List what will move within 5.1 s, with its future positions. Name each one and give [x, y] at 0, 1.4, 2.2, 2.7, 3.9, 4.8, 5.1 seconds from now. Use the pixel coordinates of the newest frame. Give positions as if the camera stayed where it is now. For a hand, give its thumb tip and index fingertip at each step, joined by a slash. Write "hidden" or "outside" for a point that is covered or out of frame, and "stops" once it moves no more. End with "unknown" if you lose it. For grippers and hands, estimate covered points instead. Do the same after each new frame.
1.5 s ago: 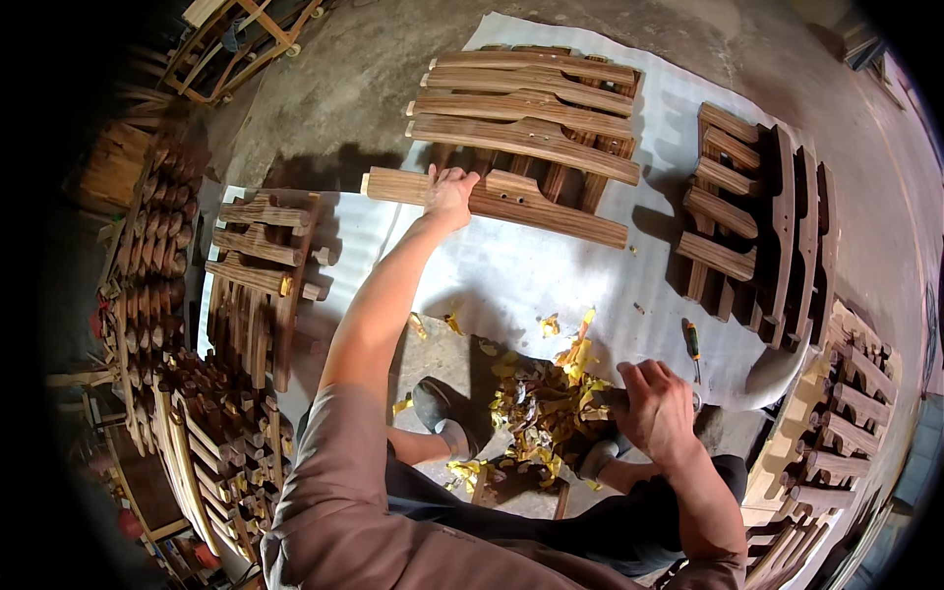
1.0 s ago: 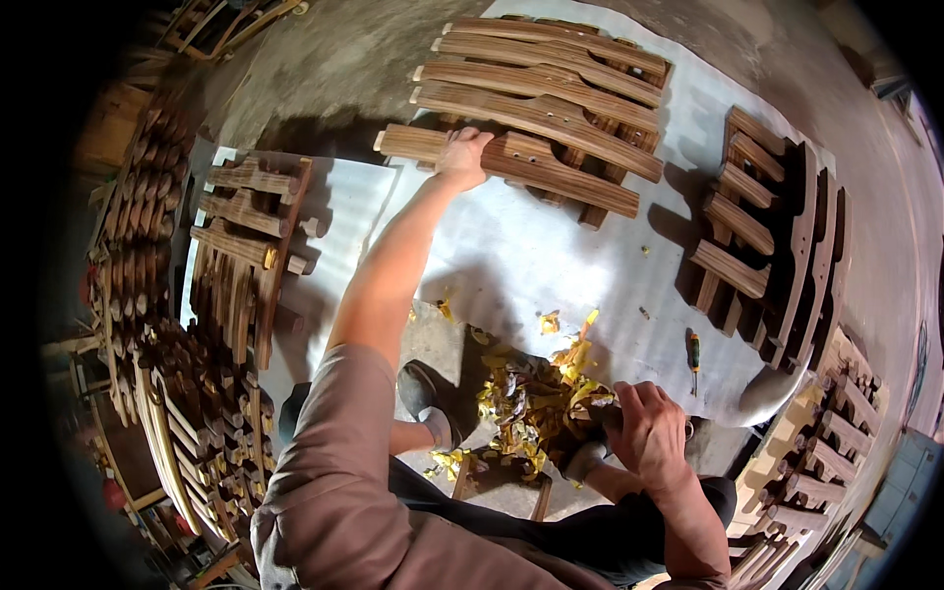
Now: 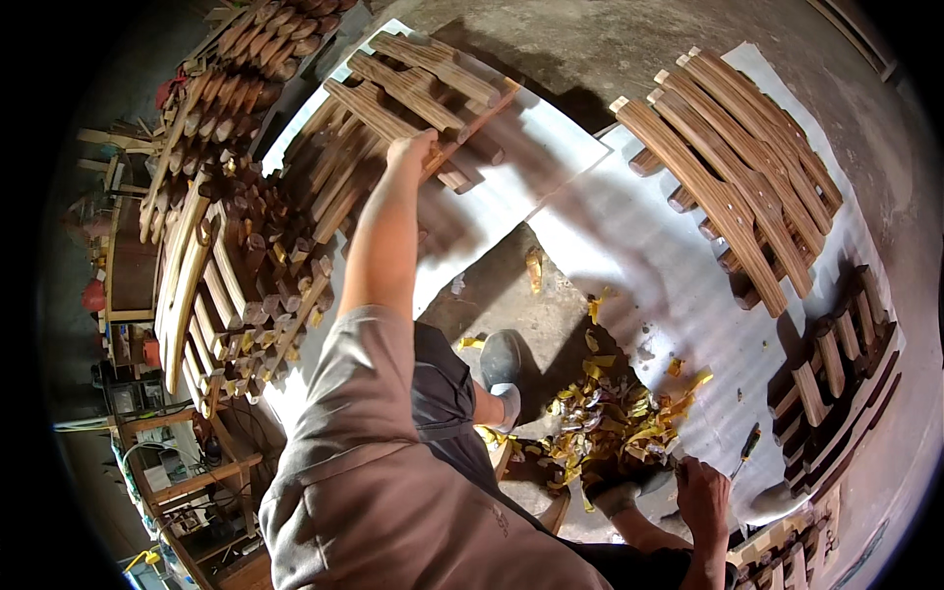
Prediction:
curved wooden rail: [375, 117] [617, 256] [597, 252] [676, 262] [586, 230] [638, 240] [673, 300]
metal utility knife: [676, 465] [656, 458] [643, 509] outside [685, 470] [681, 460] [705, 462]
yellow tape strip: hidden [686, 360] [653, 371] [677, 401] [644, 433] hidden hidden
crumpled yellow tape scrap: hidden hidden hidden hidden hidden [658, 211] [699, 299]
left hand: [435, 134]/[425, 142] [681, 311]/[658, 282] [620, 277]/[635, 274] [693, 262]/[709, 253] [605, 251]/[611, 250] [635, 329]/[612, 271] [643, 382]/[630, 315]
right hand: [683, 470]/[688, 464] [658, 447]/[669, 447] [605, 490]/[614, 500] [610, 563]/[626, 571] [674, 451]/[672, 448] [672, 460]/[679, 464] [695, 425]/[715, 418]

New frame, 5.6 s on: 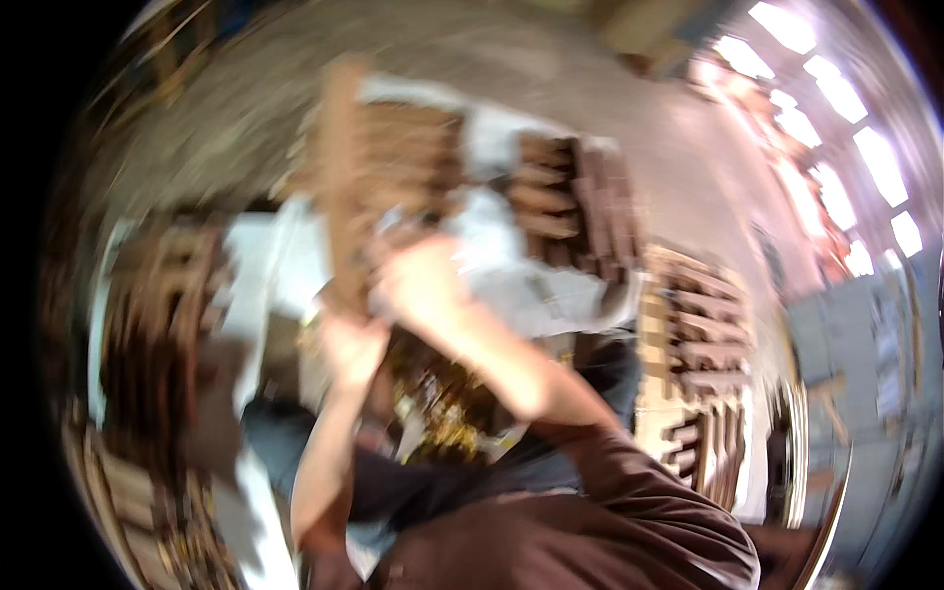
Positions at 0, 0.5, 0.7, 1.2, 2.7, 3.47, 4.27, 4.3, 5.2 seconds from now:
curved wooden rail: [345, 236] [358, 250] [350, 249] [331, 261] [471, 256] [452, 300] [480, 213] [482, 210] [317, 154]
metal utility knife: hidden hidden hidden [487, 355] [559, 298] hidden hidden hidden [498, 335]
left hand: [390, 306]/[349, 290] [379, 315]/[342, 295] [385, 302]/[362, 275] [362, 314]/[373, 270] [464, 290]/[436, 277] [365, 330]/[359, 288] [343, 249]/[327, 232] [353, 264]/[338, 251] [310, 205]/[286, 203]
right hand: [384, 268]/[380, 244] [379, 277]/[384, 259] [411, 264]/[409, 256] [480, 361]/[498, 367] [557, 328]/[560, 306] [505, 330]/[509, 307] [495, 344]/[484, 315] [492, 343]/[481, 315] [502, 339]/[494, 320]

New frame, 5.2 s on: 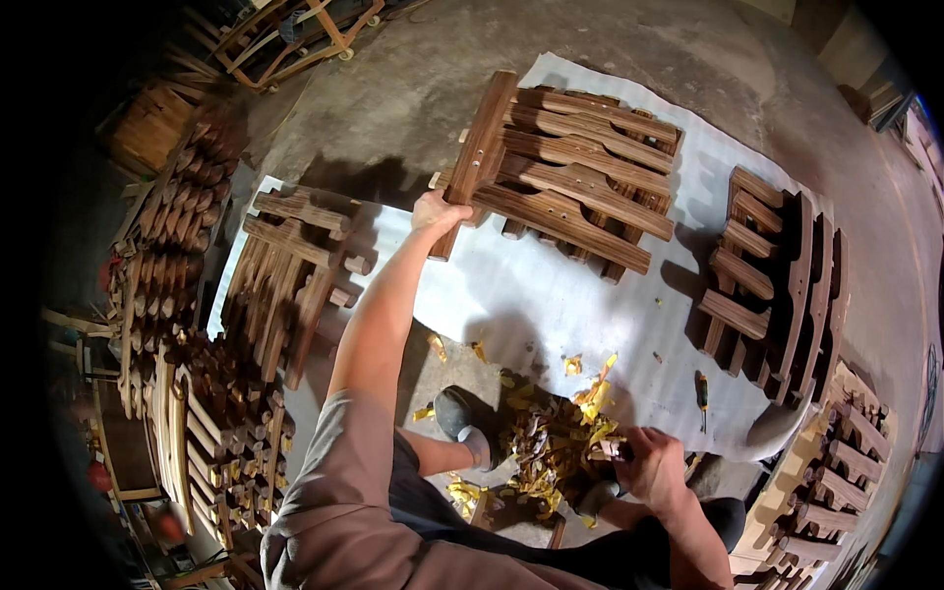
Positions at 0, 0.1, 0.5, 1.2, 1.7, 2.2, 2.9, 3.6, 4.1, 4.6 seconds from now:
curved wooden rail: [475, 155] [472, 151] [471, 157] [486, 145] [486, 135] [459, 163] stops
curved wooden rail: [288, 240] [288, 240] [288, 240] [288, 240] [284, 239] [281, 237] [230, 289] [492, 400] [498, 404] [462, 398]
metal utility knife: [619, 450] [621, 449] [620, 452] [617, 456] [618, 455] [619, 454] [627, 442] [557, 446] [536, 425] [620, 488]
left hand: [469, 210]/[445, 199] [465, 201]/[439, 191] [425, 207]/[417, 199] [456, 190]/[442, 179] [468, 183]/[454, 176] [329, 247]/[308, 270] [261, 333]/[279, 284] [515, 434]/[483, 348] [524, 439]/[491, 359] [507, 435]/[519, 380]
right hand: [622, 456]/[624, 432] [621, 457]/[622, 432] [624, 461]/[624, 433] [621, 464]/[621, 437] [626, 461]/[631, 446] [630, 460]/[638, 454] [641, 444]/[650, 441] [521, 437]/[536, 415] [536, 425]/[537, 411] [595, 481]/[614, 486]

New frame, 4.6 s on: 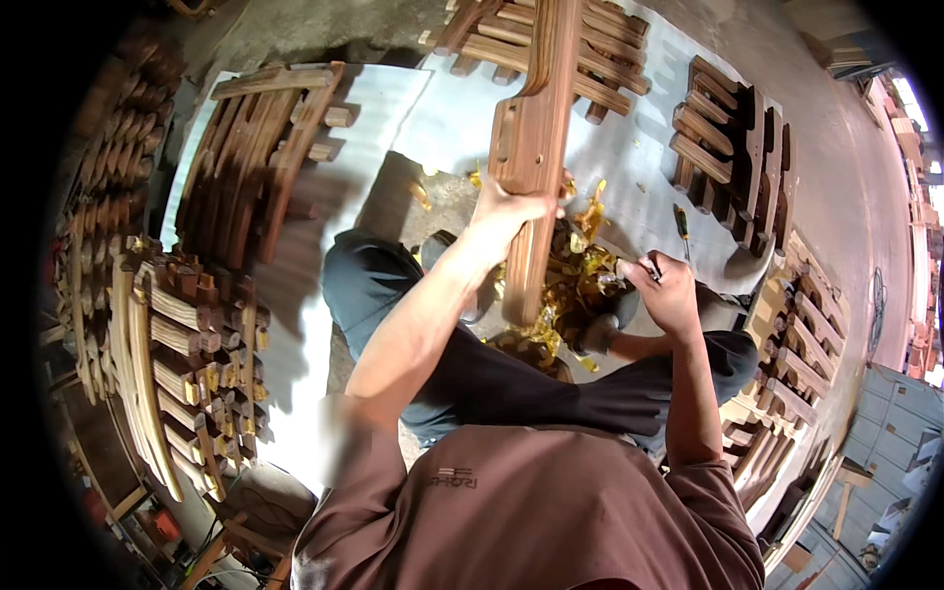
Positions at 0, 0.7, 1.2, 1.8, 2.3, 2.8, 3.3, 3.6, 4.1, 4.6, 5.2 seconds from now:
curved wooden rail: [534, 140] [717, 129] [541, 236] [571, 227] [555, 201] [569, 196] [551, 191] [551, 200] [591, 218] [545, 224] [561, 219]
metal utility knife: [652, 268] [690, 175] [661, 242] [698, 257] [686, 254] [676, 253] [688, 273] [664, 265] [673, 251] [614, 270] [659, 237]
yellow tape strip: hidden [751, 29] [537, 112] [623, 229] [626, 250] [623, 248] [631, 267] [625, 284] [613, 247] [591, 246] [618, 177]
left hand: [557, 202]/[555, 159] [572, 286]/[595, 196] [550, 219]/[578, 149] [572, 243]/[603, 187] [546, 238]/[593, 186] [552, 222]/[596, 188] [556, 226]/[605, 204] [561, 238]/[608, 222] [550, 240]/[590, 193] [543, 250]/[581, 212] [600, 227]/[560, 139]
right hand: [629, 264]/[645, 270] [641, 171]/[660, 140] [617, 227]/[627, 210] [640, 241]/[651, 215] [648, 246]/[646, 256] [642, 250]/[634, 262] [652, 265]/[654, 251] [641, 258]/[648, 260] [637, 251]/[634, 255] [611, 251]/[621, 232] [646, 201]/[651, 194]

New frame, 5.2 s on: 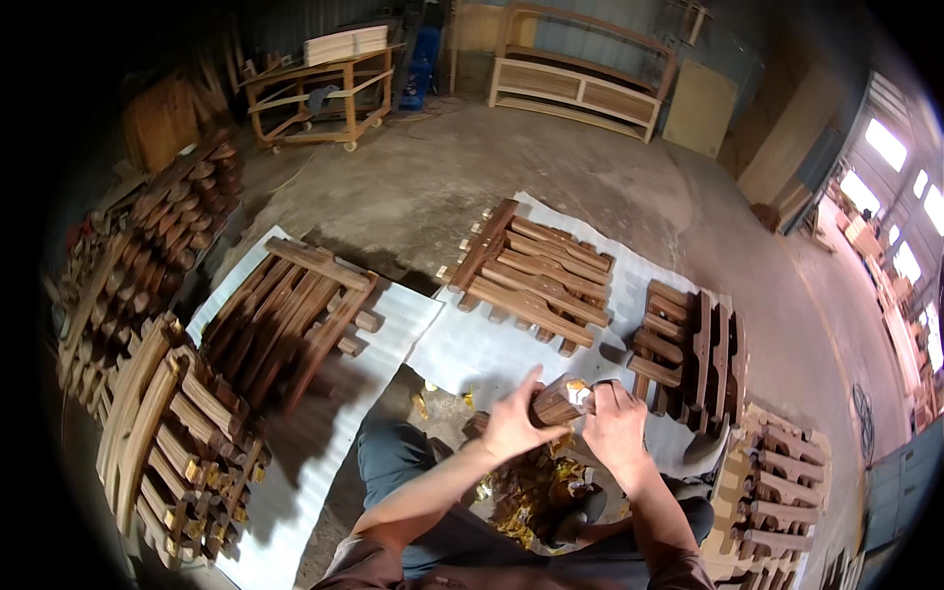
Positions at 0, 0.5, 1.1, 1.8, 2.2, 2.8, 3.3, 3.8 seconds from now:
curved wooden rail: [531, 410] [481, 401] [485, 423] [466, 420] [486, 422] [490, 426] [490, 410] [489, 416]
metal utility knife: [605, 428] [631, 405] [615, 432] [644, 454] [624, 428] [598, 452] [642, 447] [612, 424]
yellow tape strip: [577, 391] [595, 392] [586, 426] [584, 426] [589, 419] [593, 417] [591, 392] [595, 408]
left hand: [565, 429]/[538, 366] [538, 418]/[545, 368] [522, 439]/[545, 401] [512, 438]/[537, 404] [525, 436]/[546, 398] [534, 440]/[549, 396] [535, 415]/[539, 376] [538, 424]/[548, 394]
right hand: [595, 404]/[597, 398] [610, 401]/[609, 397] [622, 441]/[631, 427] [655, 460]/[662, 459] [591, 427]/[597, 424] [591, 439]/[593, 435] [611, 449]/[612, 452] [584, 428]/[585, 428]

